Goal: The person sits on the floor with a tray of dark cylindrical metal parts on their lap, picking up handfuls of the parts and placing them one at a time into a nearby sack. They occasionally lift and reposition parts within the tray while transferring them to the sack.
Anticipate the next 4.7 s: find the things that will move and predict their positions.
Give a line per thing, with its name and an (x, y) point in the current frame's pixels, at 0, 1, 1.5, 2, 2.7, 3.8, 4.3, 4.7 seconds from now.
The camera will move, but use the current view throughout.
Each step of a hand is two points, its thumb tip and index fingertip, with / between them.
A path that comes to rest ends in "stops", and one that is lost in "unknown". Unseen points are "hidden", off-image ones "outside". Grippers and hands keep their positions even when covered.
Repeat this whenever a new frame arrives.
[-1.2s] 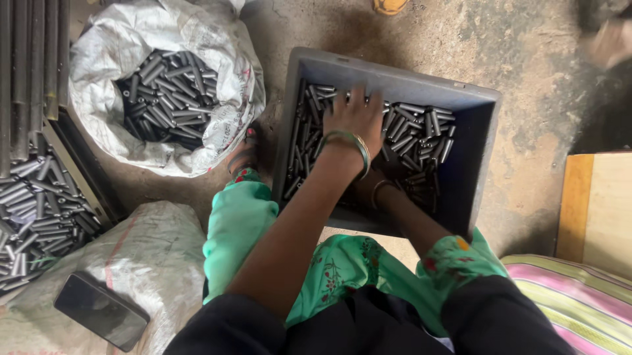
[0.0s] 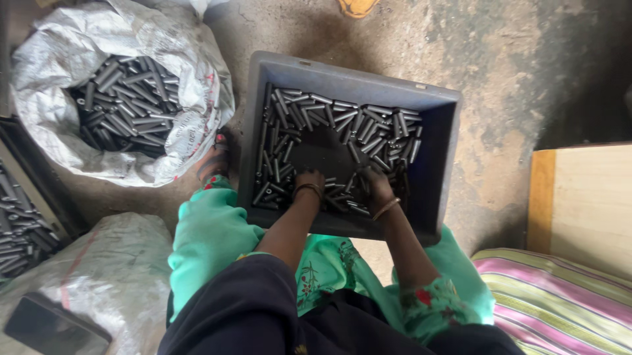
handful of dark metal tubes: hidden (358, 158) (375, 136) (208, 38) hidden hidden hidden hidden
handful of dark metal tubes: hidden hidden hidden hidden hidden hidden (359, 158) (374, 155)
left hand: (317, 189)/(319, 175) (361, 145)/(350, 151) (380, 103)/(368, 110) (187, 11)/outside (365, 149)/(359, 104) (327, 189)/(328, 175) (318, 159)/(307, 157) (328, 105)/(326, 106)
right hand: (356, 168)/(355, 163) (382, 144)/(376, 141) (403, 118)/(366, 113) (258, 46)/(234, 39) (369, 211)/(362, 179) (342, 192)/(338, 171) (348, 162)/(376, 151) (412, 147)/(367, 136)

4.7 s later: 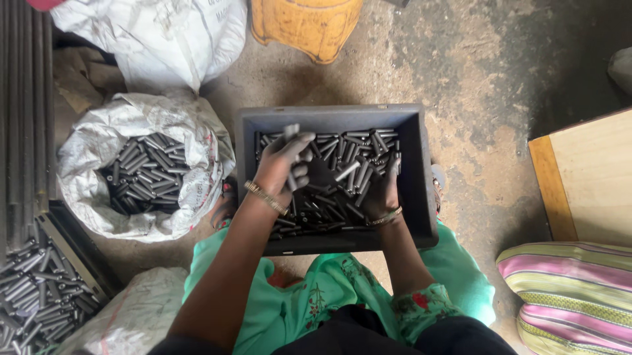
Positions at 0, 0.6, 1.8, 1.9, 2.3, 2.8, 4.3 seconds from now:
handful of dark metal tubes: (363, 177) (354, 172) (150, 161) (117, 178) hidden hidden hidden
handful of dark metal tubes: (293, 153) (296, 117) (206, 92) (206, 90) (256, 117) (261, 123) (317, 111)
left hand: (305, 141)/(305, 142) (301, 111)/(306, 107) (206, 79)/(208, 75) (202, 77)/(210, 70) (218, 96)/(247, 87) (223, 94)/(255, 90) (316, 113)/(314, 106)
right hand: (399, 162)/(357, 161) (393, 146)/(349, 141) (241, 92)/(211, 102) (244, 99)/(224, 108) (361, 185)/(371, 173) (323, 218)/(329, 186) (364, 126)/(323, 127)

